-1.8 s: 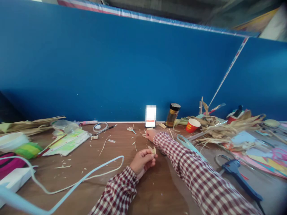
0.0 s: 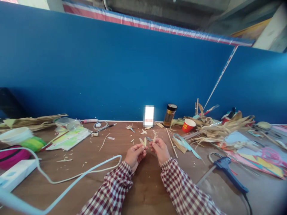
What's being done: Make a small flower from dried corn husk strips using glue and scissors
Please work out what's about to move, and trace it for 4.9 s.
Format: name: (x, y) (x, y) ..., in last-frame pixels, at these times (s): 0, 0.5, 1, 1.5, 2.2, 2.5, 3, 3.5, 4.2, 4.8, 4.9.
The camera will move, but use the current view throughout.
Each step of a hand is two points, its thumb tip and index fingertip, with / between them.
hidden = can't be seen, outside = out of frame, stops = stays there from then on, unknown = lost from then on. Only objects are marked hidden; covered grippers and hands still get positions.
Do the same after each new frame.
right hand: (152, 142)/(153, 142) (152, 150)/(150, 150) (152, 147)/(151, 147) (149, 146)/(149, 145) (149, 147)/(148, 148) (148, 147)/(148, 148) (149, 147)/(148, 148) stops

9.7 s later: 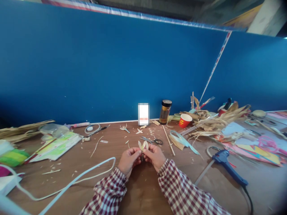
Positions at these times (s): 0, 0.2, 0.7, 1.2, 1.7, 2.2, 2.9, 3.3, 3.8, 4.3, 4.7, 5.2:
small corn husk flower: (142, 147) (142, 147) (143, 147) (143, 147) (143, 148) (144, 148) (143, 146) (143, 146) (140, 145) (136, 144) (138, 145) (139, 145)
right hand: (142, 149)/(143, 150) (143, 149)/(143, 150) (144, 150)/(143, 150) (144, 150)/(144, 151) (143, 151)/(145, 151) (143, 151)/(145, 151) (143, 149)/(144, 150) (143, 149)/(143, 147) (145, 145)/(143, 146) stops

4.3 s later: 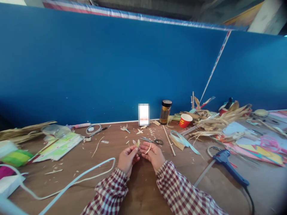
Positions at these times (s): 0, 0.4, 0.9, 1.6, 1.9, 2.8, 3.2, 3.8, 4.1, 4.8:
small corn husk flower: (137, 145) (139, 145) (139, 145) (141, 146) stops
narrow corn husk petal: (148, 149) (147, 148) (145, 150) (143, 154) (144, 162) stops
left hand: (139, 148)/(137, 148) (141, 148)/(139, 149) (141, 149)/(139, 149) (142, 150)/(141, 150) (142, 149)/(142, 150) (143, 151)/(143, 152) stops
right hand: (145, 149)/(144, 144) (145, 147)/(145, 144) (146, 147)/(144, 144) (145, 150)/(144, 151) (145, 149)/(142, 147) (144, 149)/(142, 150) (144, 150)/(143, 151) stops

